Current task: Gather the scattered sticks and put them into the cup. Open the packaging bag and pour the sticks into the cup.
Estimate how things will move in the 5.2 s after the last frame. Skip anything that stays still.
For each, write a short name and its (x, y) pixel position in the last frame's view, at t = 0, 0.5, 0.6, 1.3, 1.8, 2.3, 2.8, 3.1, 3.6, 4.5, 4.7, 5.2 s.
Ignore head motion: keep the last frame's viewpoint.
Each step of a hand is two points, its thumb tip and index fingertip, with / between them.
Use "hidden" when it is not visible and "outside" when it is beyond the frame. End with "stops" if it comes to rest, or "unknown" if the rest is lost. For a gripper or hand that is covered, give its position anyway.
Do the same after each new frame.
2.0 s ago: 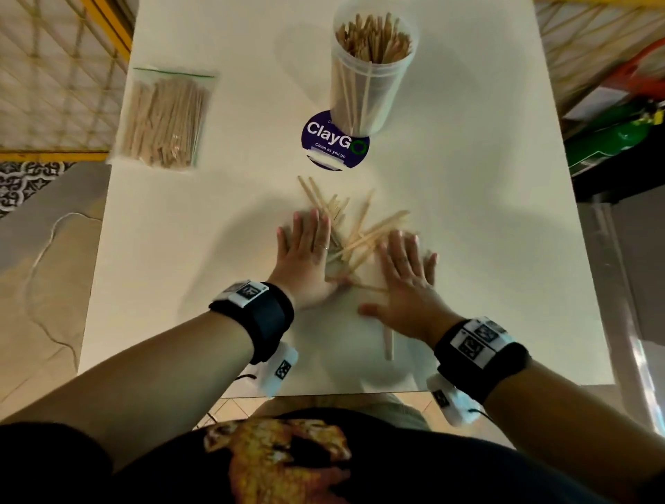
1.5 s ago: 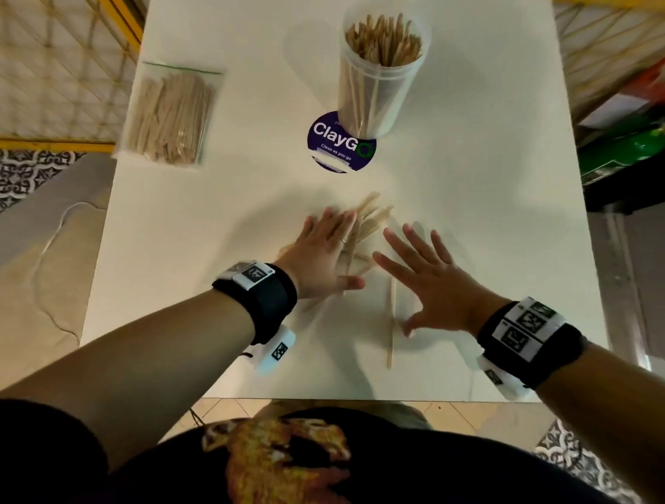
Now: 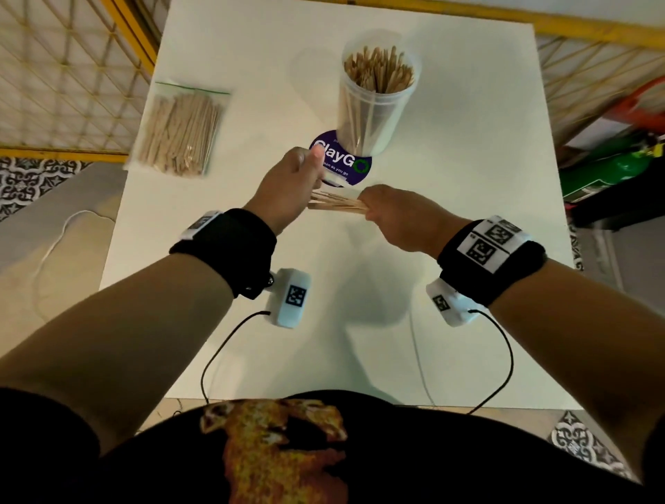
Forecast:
bunch of wooden sticks: (351, 205) (349, 190) (352, 160) (383, 126) (393, 63) hidden hidden hidden hidden hidden hidden hidden
clear zip bag with green seal: (181, 131) (181, 131) (181, 131) (181, 131) (182, 116) (245, 184) (239, 202) (246, 214) (273, 218) (278, 228) (288, 212) (149, 109)
left hand: (323, 144)/(331, 168) (334, 101)/(356, 137) (290, 79)/(322, 105) (343, 143)/(379, 154) (222, 116)/(202, 117) (267, 223)/(260, 207) (293, 233)/(288, 233) (304, 250)/(287, 239) (321, 239)/(313, 243) (183, 157)/(180, 169) (217, 196)/(226, 217) (116, 155)/(186, 141)
right hand: (373, 211)/(369, 207) (357, 202)/(347, 206) (365, 186)/(354, 182) (375, 87)/(369, 86) (389, 16)/outside (349, 82)/(358, 61) (332, 219)/(330, 223) (325, 240)/(323, 248) (316, 229)/(312, 239) (349, 195)/(355, 212) (307, 131)/(315, 153) (346, 118)/(327, 138)

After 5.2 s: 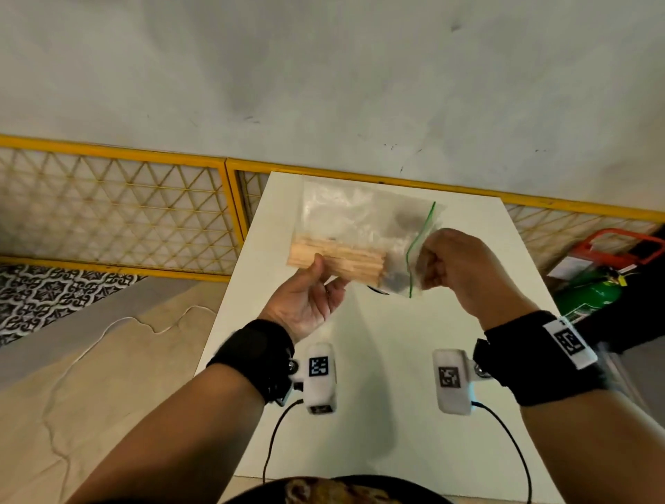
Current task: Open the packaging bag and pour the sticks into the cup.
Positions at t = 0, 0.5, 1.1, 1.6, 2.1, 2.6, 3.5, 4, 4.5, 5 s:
clear zip bag with green seal: (359, 237) (373, 257) (366, 262) (369, 255) (339, 235) (340, 249) (354, 250) (365, 271) (361, 280) (350, 300)
bunch of wooden sticks: hidden hidden (377, 269) (394, 271) (445, 223) (424, 209) hidden hidden hidden hidden
bunch of wooden sticks: hidden hidden hidden (352, 269) (324, 251) (324, 265) (340, 256) (366, 273) (380, 295) (462, 180)
left hand: (325, 256)/(339, 253) (355, 261)/(359, 266) (370, 271)/(369, 273) (369, 265)/(370, 267) (330, 242)/(328, 247) (331, 258)/(329, 262) (347, 249)/(351, 249) (368, 249)/(370, 261) (334, 245)/(347, 253) (319, 312)/(285, 305)
right hand: (427, 245)/(419, 254) (383, 270)/(379, 273) (383, 284)/(377, 274) (389, 287)/(381, 280) (432, 232)/(433, 224) (415, 202)/(428, 185) (381, 255)/(376, 256) (365, 284)/(353, 282) (374, 303)/(366, 301) (439, 187)/(445, 183)

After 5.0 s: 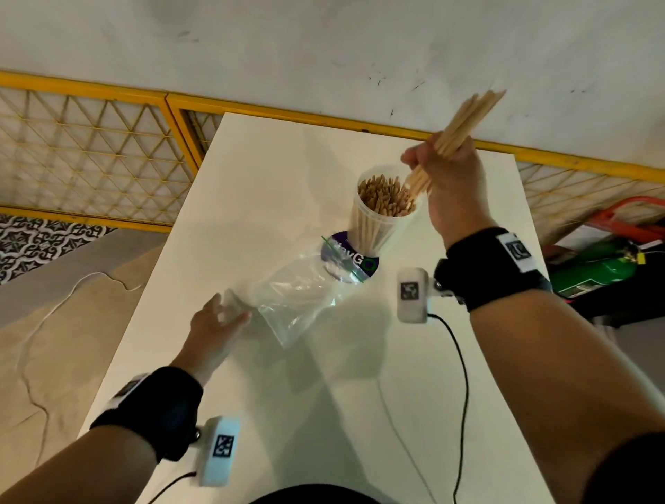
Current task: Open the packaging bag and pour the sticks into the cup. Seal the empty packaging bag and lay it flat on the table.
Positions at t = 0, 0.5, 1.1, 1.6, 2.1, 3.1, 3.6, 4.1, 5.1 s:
clear zip bag with green seal: (299, 293) (309, 285) (309, 285) (308, 332) (302, 311) (276, 331) (273, 328) (275, 333) (260, 357)
bunch of wooden sticks: (449, 146) (393, 199) hidden hidden hidden hidden hidden hidden hidden
left hand: (254, 312)/(220, 296) (290, 305)/(271, 265) (299, 334)/(283, 294) (279, 385)/(272, 330) (290, 269)/(294, 257) (277, 286)/(275, 292) (232, 268)/(232, 280) (248, 268)/(246, 278) (235, 289)/(231, 304)
right hand: (415, 155)/(424, 149) (400, 166)/(397, 152) (358, 204)/(373, 182) (360, 320)/(369, 328) (340, 304)/(340, 303) (286, 295)/(290, 292) (317, 305)/(318, 310) (307, 306)/(310, 311) (309, 311)/(310, 318)

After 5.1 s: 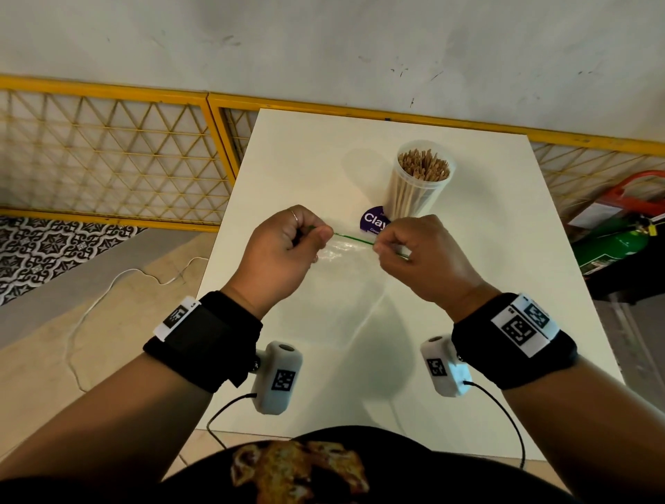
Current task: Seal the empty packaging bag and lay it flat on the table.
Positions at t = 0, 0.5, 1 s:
clear zip bag with green seal: (341, 286) (322, 296) (309, 281)
left hand: (324, 226)/(324, 235) (304, 245)/(293, 240) (291, 336)/(287, 310)
right hand: (379, 247)/(380, 252) (365, 260)/(369, 262) (314, 315)/(332, 276)

